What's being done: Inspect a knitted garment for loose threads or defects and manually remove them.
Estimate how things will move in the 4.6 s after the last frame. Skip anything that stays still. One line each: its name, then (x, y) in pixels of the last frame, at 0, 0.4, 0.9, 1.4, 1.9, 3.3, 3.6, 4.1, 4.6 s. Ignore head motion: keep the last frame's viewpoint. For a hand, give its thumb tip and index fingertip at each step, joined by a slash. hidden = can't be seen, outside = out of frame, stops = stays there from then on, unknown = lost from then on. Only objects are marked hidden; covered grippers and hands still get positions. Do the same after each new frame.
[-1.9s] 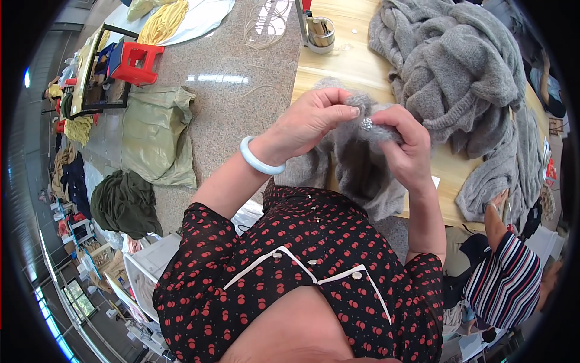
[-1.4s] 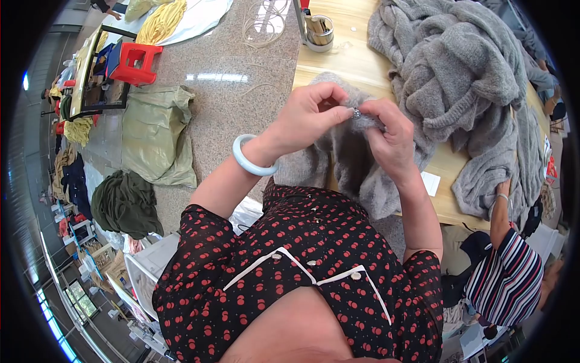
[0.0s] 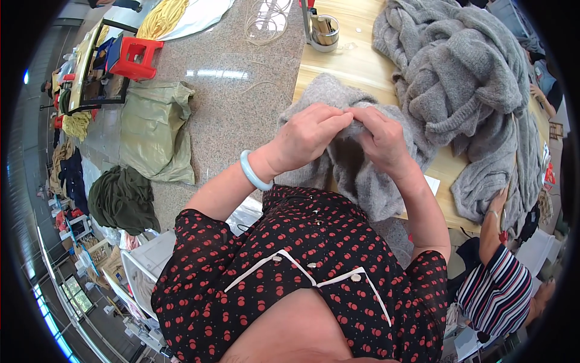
gray knitted cardigan: (349, 145) (348, 145) (348, 147) (345, 143) (345, 147) (344, 155) (348, 153) (342, 164) (340, 163)
left hand: (335, 126)/(349, 118) (335, 128)/(346, 121) (330, 129)/(339, 124) (336, 126)/(341, 117) (322, 126)/(324, 125) (328, 123)/(327, 128) (323, 118)/(327, 119) (348, 112)/(350, 113) (348, 121)/(346, 116)
right hand: (364, 129)/(350, 109) (357, 133)/(348, 117) (359, 135)/(350, 124) (353, 133)/(349, 116) (356, 141)/(349, 128) (390, 138)/(382, 120) (407, 128)/(402, 117) (377, 130)/(367, 117) (373, 132)/(361, 118)

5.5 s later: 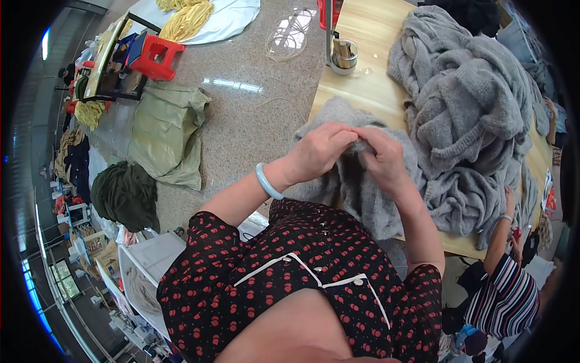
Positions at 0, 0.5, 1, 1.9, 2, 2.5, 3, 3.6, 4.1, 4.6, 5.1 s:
gray knitted cardigan: (355, 165) (355, 166) (356, 164) (359, 164) (359, 164) (359, 165) (357, 165) (368, 160) (365, 166) (347, 160) (350, 159)
left hand: (346, 144)/(354, 136) (345, 149)/(352, 143) (348, 138)/(348, 134) (357, 136)/(348, 137) (357, 135)/(350, 138) (360, 140)/(352, 142) (362, 120)/(362, 122) (349, 120)/(350, 123) (346, 137)/(349, 125) (303, 175)/(302, 167) (304, 161)/(300, 141)
right hand: (368, 148)/(358, 128) (370, 152)/(361, 140) (361, 146)/(359, 133) (378, 142)/(369, 130) (375, 141)/(368, 128) (373, 142)/(368, 127) (378, 133)/(373, 120) (414, 115)/(412, 102) (420, 145)/(416, 130) (363, 158)/(367, 145) (387, 138)/(383, 125)

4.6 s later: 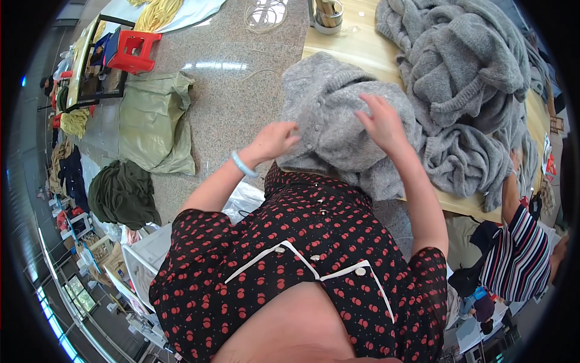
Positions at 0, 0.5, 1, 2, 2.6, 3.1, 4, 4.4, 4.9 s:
gray knitted cardigan: (343, 120) (345, 119) (253, 107) outside outside hidden hidden hidden hidden
gray knitted cardigan: (462, 65) (462, 65) (462, 65) (462, 65) (471, 61) (440, 59) (464, 65) (431, 91) (379, 106)
left hand: (298, 140)/(296, 131) (297, 125)/(290, 105) (275, 130)/(256, 91) outside (255, 61)/(258, 65) (382, 42)/(386, 63) (433, 109)/(432, 82) (376, 165)/(393, 137) (317, 88)/(323, 93)
right hand: (360, 115)/(363, 101) (385, 91)/(378, 78) (246, 181)/(218, 162) (348, 150)/(351, 149) (508, 67)/(507, 69) (340, 155)/(342, 143) (457, 88)/(456, 65) (359, 181)/(353, 157) (412, 85)/(415, 84)

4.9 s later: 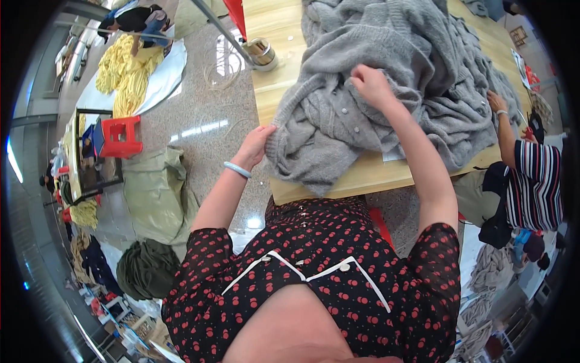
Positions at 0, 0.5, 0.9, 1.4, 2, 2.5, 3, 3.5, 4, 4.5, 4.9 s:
gray knitted cardigan: (340, 113) (329, 125) (321, 119) (340, 120) (333, 119) (333, 117) (333, 119) (333, 118) (332, 116) (335, 114) (338, 115)
left hand: (274, 124)/(281, 125) (270, 163)/(275, 165) (220, 120)/(220, 120) (328, 129)/(324, 125) (306, 137)/(302, 128) (298, 136)/(293, 141) (290, 145)/(286, 145) (293, 139)/(295, 139) (291, 139)/(290, 143) (288, 125)/(285, 124) (277, 123)/(283, 119)
right hand: (352, 81)/(354, 78) (325, 82)/(341, 80) (358, 145)/(349, 139) (339, 141)/(335, 118) (316, 108)/(318, 102) (314, 109)/(316, 100) (307, 139)/(307, 136) (295, 141)/(298, 144) (295, 137)/(297, 140) (297, 121)/(298, 119) (360, 128)/(348, 117)

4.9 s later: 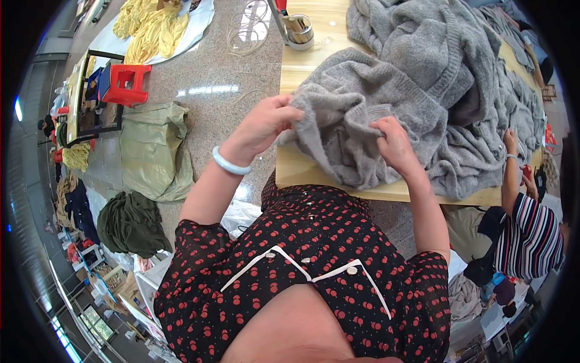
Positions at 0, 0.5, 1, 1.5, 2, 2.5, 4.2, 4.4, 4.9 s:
gray knitted cardigan: (364, 118) (362, 119) (390, 115) (357, 116) (350, 116) (353, 113) (347, 110) (345, 110) (343, 107)
left hand: (305, 114)/(313, 110) (243, 102)/(262, 84) (207, 171)/(250, 115) (313, 88)/(319, 84) (319, 85)/(325, 85) (339, 114)/(342, 104) (304, 119)/(313, 110) (301, 118)/(311, 110) (311, 110)/(315, 99)
right hand: (383, 138)/(374, 123) (420, 143)/(428, 147) (461, 215)/(461, 210) (362, 106)/(365, 106) (384, 112)/(371, 98) (363, 109)/(355, 99) (330, 113)/(317, 101) (330, 114)/(317, 104) (329, 104)/(323, 93)

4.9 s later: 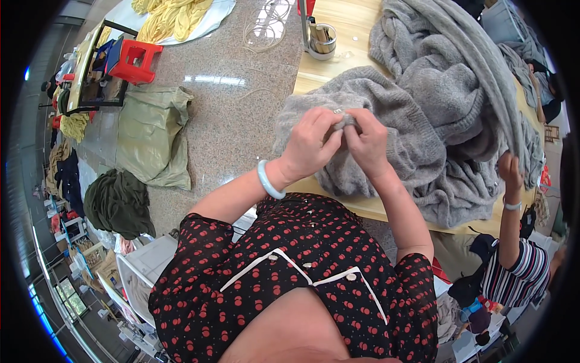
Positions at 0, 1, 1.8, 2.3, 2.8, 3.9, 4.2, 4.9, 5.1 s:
left hand: (334, 126)/(340, 117) (328, 131)/(331, 119) (324, 144)/(324, 146) (343, 138)/(344, 136) (342, 132)/(342, 131) (335, 122)/(343, 120) (344, 120)/(347, 120) (336, 136)/(337, 129) (336, 135)/(341, 129)
right hand: (351, 123)/(348, 112) (366, 128)/(367, 120) (392, 137)/(391, 128) (368, 155)/(368, 140) (355, 132)/(356, 127) (396, 143)/(393, 128) (372, 146)/(365, 129) (357, 137)/(349, 124) (355, 135)/(348, 117)

